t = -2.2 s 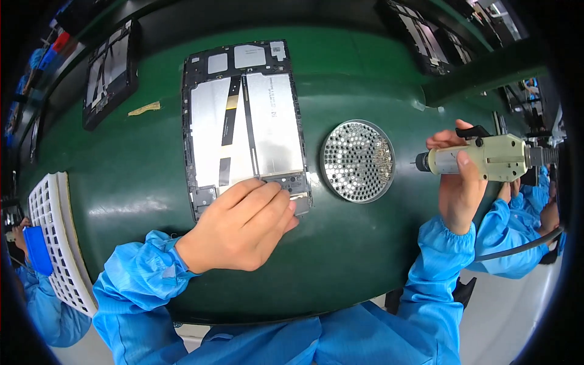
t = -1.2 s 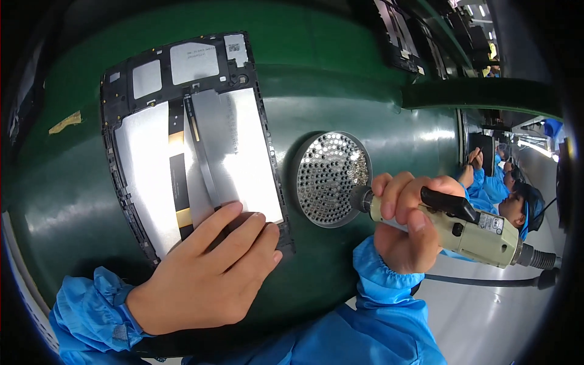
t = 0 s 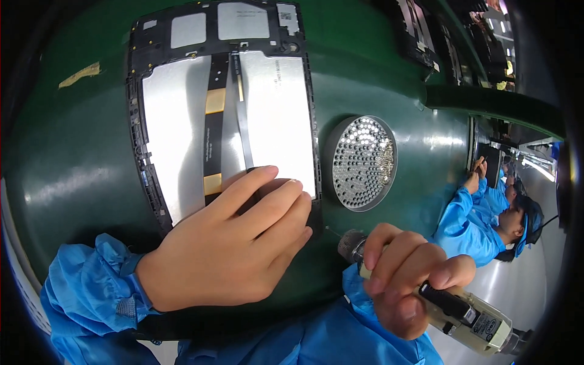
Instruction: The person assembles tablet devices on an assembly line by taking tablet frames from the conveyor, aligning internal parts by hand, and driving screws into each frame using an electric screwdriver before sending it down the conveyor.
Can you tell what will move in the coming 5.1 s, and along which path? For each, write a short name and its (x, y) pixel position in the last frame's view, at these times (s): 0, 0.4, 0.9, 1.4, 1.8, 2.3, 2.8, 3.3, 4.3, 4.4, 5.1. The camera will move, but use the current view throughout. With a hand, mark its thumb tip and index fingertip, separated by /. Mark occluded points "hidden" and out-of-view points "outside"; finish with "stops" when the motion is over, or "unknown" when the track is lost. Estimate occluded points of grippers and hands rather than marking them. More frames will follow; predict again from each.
pale green electric screwdriver: (443, 299) (432, 300) (432, 307) (488, 244) (482, 214) (476, 210) (449, 313) (393, 346) (476, 258) (475, 245) (465, 234)
black tablet frame with silver panel: (226, 123) (225, 122) (223, 119) (239, 135) (252, 127) (248, 124) (237, 140) (218, 163) (231, 150) (235, 145) (247, 141)
left hand: (287, 243)/(294, 232) (292, 243)/(297, 230) (294, 244)/(303, 224) (288, 264)/(307, 247) (294, 255)/(312, 245) (294, 249)/(312, 241) (286, 260)/(291, 248) (282, 256)/(297, 233) (282, 258)/(287, 251) (282, 259)/(287, 251) (271, 260)/(277, 257)
right hand: (400, 316)/(442, 278) (389, 312)/(430, 276) (377, 313)/(423, 278) (466, 234)/(488, 200) (451, 195)/(473, 166) (445, 192)/(466, 162) (431, 322)/(470, 297) (347, 344)/(391, 324) (461, 252)/(487, 218) (461, 236)/(483, 202) (451, 228)/(469, 194)

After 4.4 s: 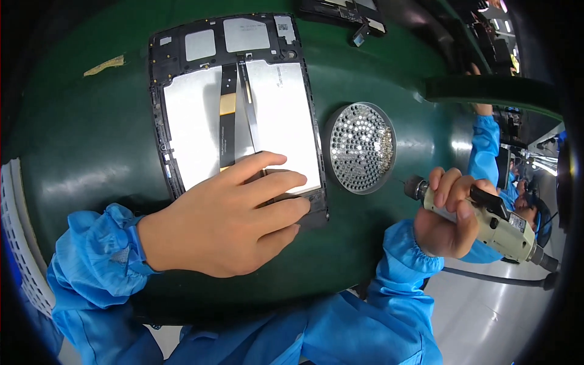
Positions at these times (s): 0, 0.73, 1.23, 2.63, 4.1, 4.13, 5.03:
pale green electric screwdriver: (482, 222) (470, 213) (467, 213) (464, 201) (476, 202) (476, 202) (476, 207)
black tablet frame with silver panel: (235, 117) (248, 118) (254, 120) outside hidden hidden hidden
black tablet frame with silver panel: (344, 9) (344, 9) (344, 9) (344, 9) (263, 121) (263, 121) (254, 117)
left hand: (282, 239)/(288, 231) (271, 241)/(277, 235) (272, 245)/(276, 238) (154, 43)/outside (278, 245)/(301, 227) (281, 245)/(303, 228) (294, 225)/(310, 212)
right hand: (466, 213)/(485, 176) (455, 207)/(471, 171) (452, 207)/(470, 172) (436, 185)/(457, 169) (446, 186)/(461, 165) stops

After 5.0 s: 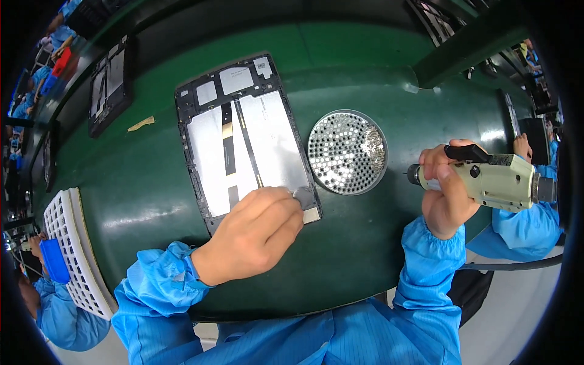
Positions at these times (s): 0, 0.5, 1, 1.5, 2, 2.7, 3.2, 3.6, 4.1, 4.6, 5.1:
pale green electric screwdriver: (484, 181) (485, 180) (473, 175) (433, 144) (433, 148) (381, 240) (380, 240) (452, 166) (453, 156) (459, 154) (461, 239)
black tablet frame with silver panel: (243, 144) (244, 146) (244, 140) (249, 145) (246, 145) (250, 142) (252, 142) (250, 143) (254, 142) (266, 141) (275, 143)
left hand: (288, 228)/(296, 214) (290, 242)/(303, 226) (281, 237)/(303, 222) (288, 236)/(309, 225) (289, 234)/(309, 223) (296, 231)/(299, 218) (293, 233)/(300, 221) (292, 231)/(304, 221) (297, 232)/(308, 222) (309, 229)/(319, 220) (320, 229)/(327, 218)
right hand: (442, 168)/(456, 137) (446, 166)/(461, 136) (416, 175)/(442, 126) (397, 150)/(421, 106) (390, 150)/(412, 107) (355, 263)/(384, 209) (345, 254)/(377, 208) (419, 161)/(440, 110) (404, 151)/(427, 112) (412, 146)/(434, 112) (440, 237)/(471, 186)

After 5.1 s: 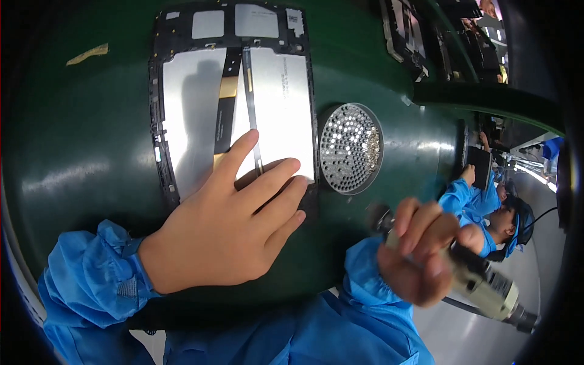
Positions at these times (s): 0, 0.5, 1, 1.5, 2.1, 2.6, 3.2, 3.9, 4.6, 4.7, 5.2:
pale green electric screwdriver: (458, 269) (430, 273) (432, 275) (464, 194) (451, 175) (464, 268) (362, 331) (451, 297) (449, 203) (448, 203) (431, 177)
black tablet frame with silver panel: (235, 109) (235, 113) (235, 109) (197, 98) (196, 98) (197, 102) (195, 104) (198, 102) (169, 116) (145, 94) outside
left hand: (279, 226)/(288, 214) (289, 231)/(296, 217) (285, 232)/(295, 217) (240, 233)/(253, 219) (239, 229)/(253, 217) (231, 231)/(235, 223) (234, 225)/(235, 218) (231, 228)/(235, 222) (216, 240)/(227, 224) (187, 214)/(203, 190) (243, 19)/outside
right hand: (438, 264)/(473, 225) (388, 278)/(428, 240) (375, 275)/(422, 243) (422, 173)/(454, 132) (391, 147)/(423, 114) (436, 266)/(485, 207) (296, 312)/(349, 276) (389, 277)/(437, 232) (425, 183)/(443, 167) (424, 181)/(442, 166) (408, 157)/(427, 152)

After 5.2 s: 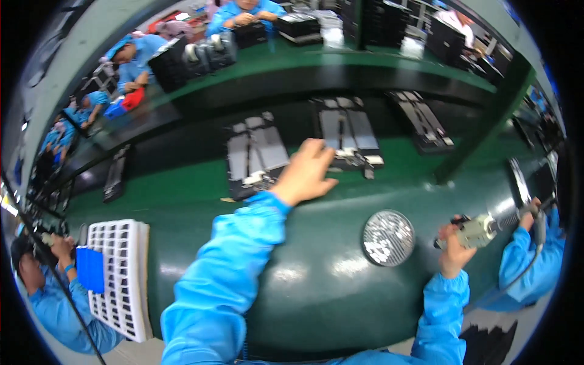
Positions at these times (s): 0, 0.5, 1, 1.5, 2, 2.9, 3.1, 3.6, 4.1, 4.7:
pale green electric screwdriver: (472, 233) (469, 234) (477, 219) (479, 233) (473, 238) (477, 231) (479, 228) (474, 227) (480, 227) (479, 235)
black tablet frame with silver panel: (348, 132) (336, 127) (320, 249) (325, 249) (325, 247) (335, 251) (334, 251) (333, 250) (330, 252) (334, 248)
left hand: (330, 181)/(331, 150) (331, 153)/(335, 136) (308, 304)/(313, 283) (339, 319)/(348, 310) (347, 305)/(354, 293) (363, 320)/(362, 311) (364, 316)/(363, 306) (363, 321)/(362, 305) (357, 320)/(359, 310) (352, 313)/(361, 304)
right hand: (450, 229)/(463, 217) (450, 232)/(460, 220) (451, 217)/(462, 198) (454, 231)/(462, 210) (452, 236)/(459, 213) (478, 230)/(479, 218) (474, 227)/(474, 215) (468, 223)/(469, 208) (462, 225)/(470, 208) (462, 239)/(465, 210)

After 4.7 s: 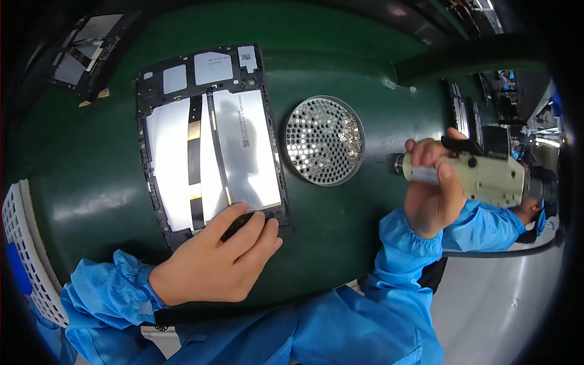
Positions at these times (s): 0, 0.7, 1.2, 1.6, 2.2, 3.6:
pale green electric screwdriver: (473, 175) (432, 172) (445, 195) (386, 276) (381, 271) (433, 177)
left hand: (255, 253)/(267, 240) (266, 257)/(278, 241) (267, 243)/(283, 227) (266, 244)/(275, 227) (271, 242)/(278, 226) (266, 240)/(282, 228)
right hand: (448, 169)/(452, 124) (395, 170)/(408, 130) (419, 192)/(438, 140) (352, 292)/(379, 257) (334, 272)/(359, 245) (385, 167)/(402, 128)

